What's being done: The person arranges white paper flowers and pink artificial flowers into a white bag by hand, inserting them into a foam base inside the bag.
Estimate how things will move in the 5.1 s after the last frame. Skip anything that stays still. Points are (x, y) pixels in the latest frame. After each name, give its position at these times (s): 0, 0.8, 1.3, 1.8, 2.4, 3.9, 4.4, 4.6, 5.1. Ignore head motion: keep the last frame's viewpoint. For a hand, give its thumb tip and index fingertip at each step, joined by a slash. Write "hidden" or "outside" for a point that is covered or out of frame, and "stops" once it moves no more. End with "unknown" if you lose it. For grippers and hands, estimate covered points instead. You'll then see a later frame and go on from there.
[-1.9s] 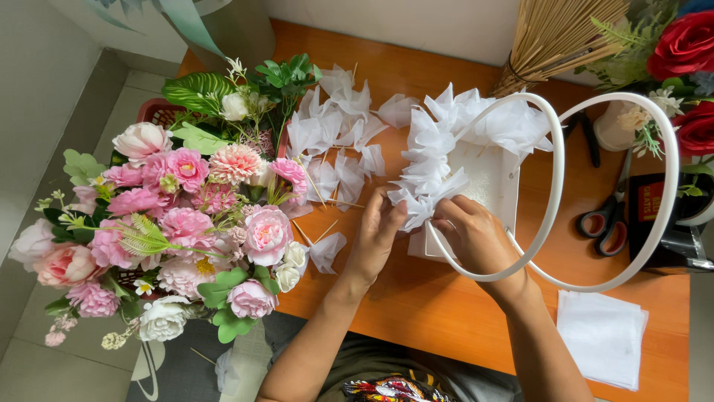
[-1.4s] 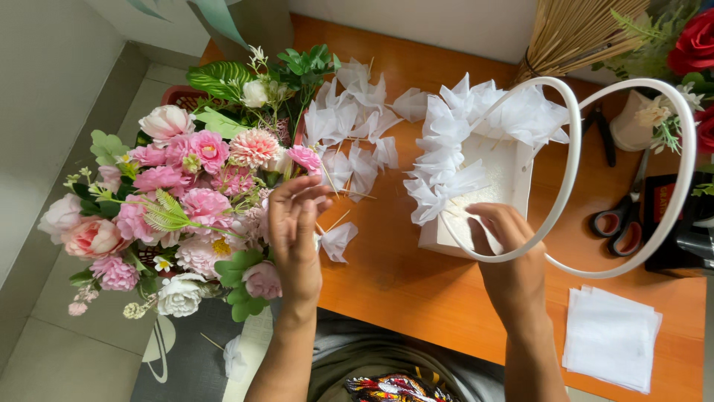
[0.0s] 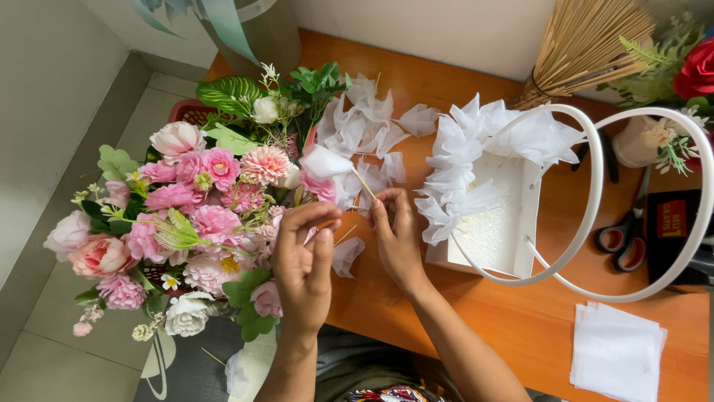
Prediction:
white paper flower on a stick: (328, 164) (390, 209) (411, 243) (390, 227) (421, 251) (412, 179) (419, 177) (421, 177) (421, 185)
left hand: (325, 229)/(329, 211) (401, 236)/(389, 223) (391, 245)/(383, 234) (408, 252)/(393, 235) (443, 284)/(442, 263) (441, 197)/(420, 186) (443, 196)/(425, 185) (445, 195)/(427, 182) (442, 202)/(428, 190)
right hand: (376, 201)/(376, 205) (400, 261)/(400, 245) (434, 255)/(433, 251) (598, 374)/(600, 369) (565, 168)/(548, 154) (477, 220)/(473, 214) (454, 221)/(451, 214) (455, 213)/(452, 205) (454, 223)/(453, 218)

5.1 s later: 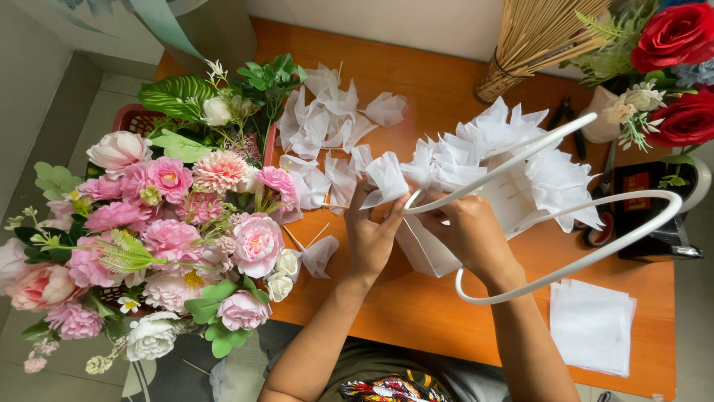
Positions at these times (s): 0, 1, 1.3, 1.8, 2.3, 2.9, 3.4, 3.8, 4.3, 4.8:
white paper flower on a stick: (385, 180) (389, 185) (391, 180) (398, 181) (397, 194) (409, 180) (394, 183) stops
left hand: (407, 196)/(392, 185) (413, 202)/(381, 161) (410, 193)/(374, 157) (415, 198)/(386, 162) (404, 228)/(404, 221) (401, 223)/(408, 208) (377, 224)/(394, 192) (340, 210)/(362, 177) (184, 283)/(173, 249) (100, 347)/(81, 325)
right hand: (422, 215)/(421, 211) (422, 218)/(423, 209) (421, 206)/(419, 201) (426, 214)/(423, 210) (426, 211)/(430, 212) (447, 181)/(425, 178) (474, 179)/(446, 182) (482, 206)/(469, 204) (535, 284)/(542, 278) (329, 216)/(329, 207)

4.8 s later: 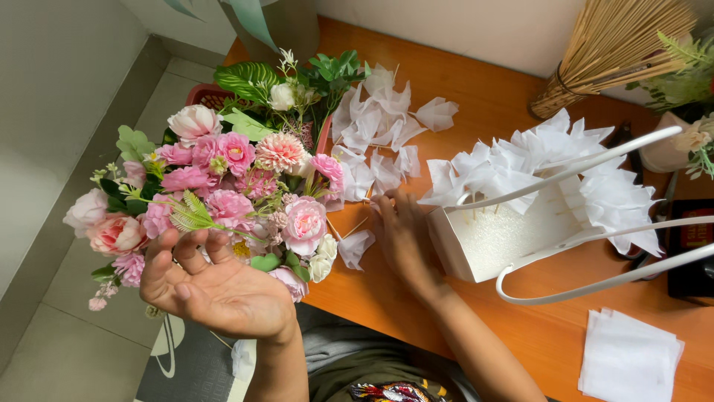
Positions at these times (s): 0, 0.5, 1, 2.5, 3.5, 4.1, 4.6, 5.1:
white paper flower on a stick: (384, 175) (376, 187) (384, 174) (393, 204) (394, 206) (391, 181) (383, 188) (428, 199)
left hand: (182, 286)/(167, 264) (280, 228)/(288, 218) (370, 213)/(379, 212) (409, 221)/(407, 228) (376, 219)/(377, 206) (394, 207)/(381, 177) (415, 183)/(411, 144) (433, 244)/(401, 156)
right hand: (374, 209)/(374, 201) (388, 206)/(386, 207) (396, 207)/(393, 206) (406, 236)/(406, 230) (452, 234)/(443, 226) (399, 221)/(396, 218) (407, 221)/(404, 218) (434, 232)/(429, 240)

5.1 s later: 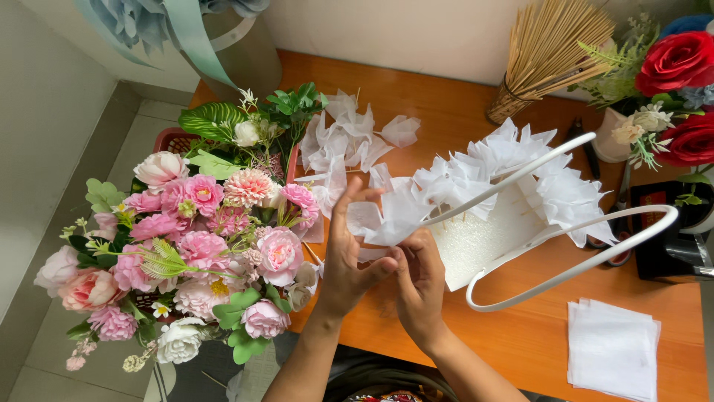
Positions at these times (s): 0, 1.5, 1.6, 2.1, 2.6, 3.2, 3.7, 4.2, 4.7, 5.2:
white paper flower on a stick: (388, 217) (407, 222) (407, 219) (399, 231) (398, 223) (402, 219) (409, 216) (418, 214) stops
left hand: (388, 262)/(356, 179) (413, 231)/(405, 232) (416, 234)/(406, 232) (423, 230)/(407, 222) (416, 220)/(408, 227) (417, 218)/(405, 208) (430, 232)/(397, 191) (394, 224)/(405, 221) (385, 224)/(399, 222) (414, 181)/(437, 153)
right hand: (396, 248)/(393, 256) (429, 240)/(432, 237) (429, 239)/(434, 239) (427, 239)/(427, 230) (422, 239)/(427, 233) (428, 234)/(432, 232) (431, 240)/(436, 238) (460, 242)/(456, 240) (472, 209)/(453, 190) (468, 204)/(455, 186)

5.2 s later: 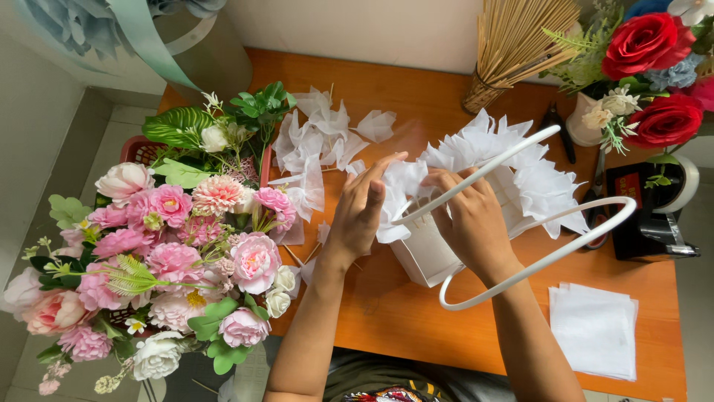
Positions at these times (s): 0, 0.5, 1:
left hand: (377, 183)/(405, 150) (331, 176)/(372, 154) (317, 221)/(338, 198)
right hand: (440, 200)/(425, 182) (478, 202)/(442, 189) (443, 221)/(438, 222)

